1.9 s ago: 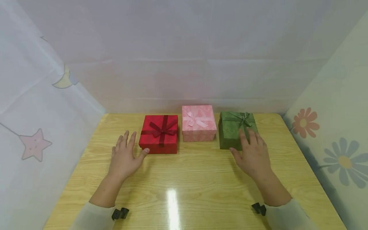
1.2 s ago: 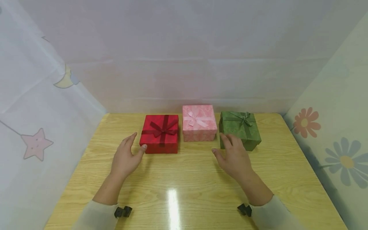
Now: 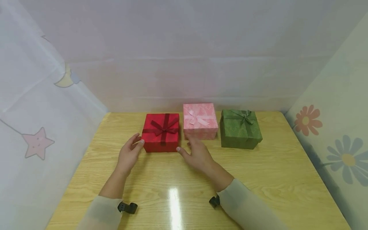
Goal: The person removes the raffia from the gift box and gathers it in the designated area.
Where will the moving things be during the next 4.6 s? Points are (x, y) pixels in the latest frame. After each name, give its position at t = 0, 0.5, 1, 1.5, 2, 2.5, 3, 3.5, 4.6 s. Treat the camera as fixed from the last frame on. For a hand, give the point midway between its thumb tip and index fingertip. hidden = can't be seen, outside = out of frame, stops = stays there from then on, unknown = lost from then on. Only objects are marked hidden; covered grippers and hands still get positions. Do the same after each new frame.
red gift box lid with ribbon bow: (161, 128) (161, 128) (161, 129) (161, 128) (161, 126) (160, 122) (159, 123) (157, 124) (153, 126)
left hand: (136, 137) (137, 136) (138, 137) (138, 136) (137, 134) (136, 132) (134, 132) (134, 131) (128, 133)
right hand: (177, 140) (171, 138) (171, 136) (171, 134) (171, 132) (171, 129) (172, 128) (173, 127) (169, 129)

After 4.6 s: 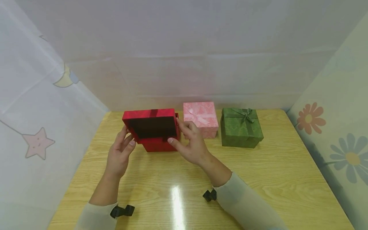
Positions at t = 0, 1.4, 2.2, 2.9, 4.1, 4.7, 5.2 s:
red gift box lid with ribbon bow: (151, 125) (144, 133) (134, 139) (125, 143) (114, 153) (113, 159) (113, 164)
left hand: (127, 133) (118, 147) (110, 154) (100, 159) (89, 168) (88, 172) (90, 175)
right hand: (168, 128) (157, 143) (148, 148) (139, 152) (128, 162) (125, 167) (126, 171)

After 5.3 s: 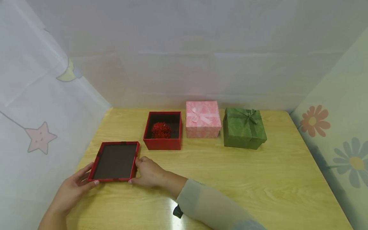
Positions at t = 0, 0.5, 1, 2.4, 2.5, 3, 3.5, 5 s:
left hand: (92, 171) (92, 173) (90, 173) (87, 165) (88, 164) (99, 158) (112, 151) (138, 136)
right hand: (128, 169) (127, 170) (124, 170) (126, 165) (127, 164) (130, 159) (135, 154) (150, 132)

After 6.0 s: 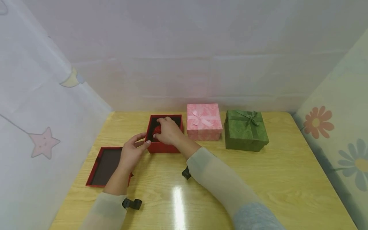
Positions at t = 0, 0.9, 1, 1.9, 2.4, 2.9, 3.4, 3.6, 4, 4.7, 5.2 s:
bunch of red raffia: (158, 131) (157, 131) (157, 131) (155, 133) (157, 131) (161, 128) (164, 128) (166, 129) (171, 130) (183, 136) (196, 140)
right hand: (151, 128) (150, 131) (150, 132) (152, 132) (151, 127) (155, 123) (159, 122) (161, 123) (167, 126) (178, 131) (193, 136)

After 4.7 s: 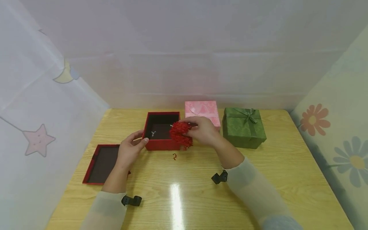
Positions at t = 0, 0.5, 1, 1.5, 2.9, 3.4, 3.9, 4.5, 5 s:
bunch of red raffia: (181, 134) (194, 138) (208, 143) (221, 148) (264, 159) (275, 157) stops
right hand: (176, 128) (191, 133) (203, 137) (216, 142) (261, 152) (274, 150) (274, 150) (275, 147) (277, 142)

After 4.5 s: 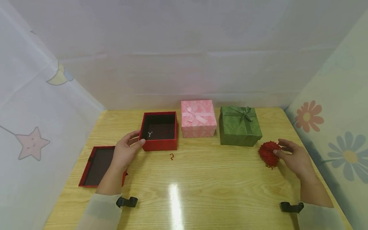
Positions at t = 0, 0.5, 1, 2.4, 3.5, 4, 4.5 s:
left hand: (137, 135) (136, 132) (141, 131) (170, 124) (180, 121) (181, 122) (180, 119)
right hand: (271, 145) (273, 139) (259, 134) (213, 123) (208, 122) stops

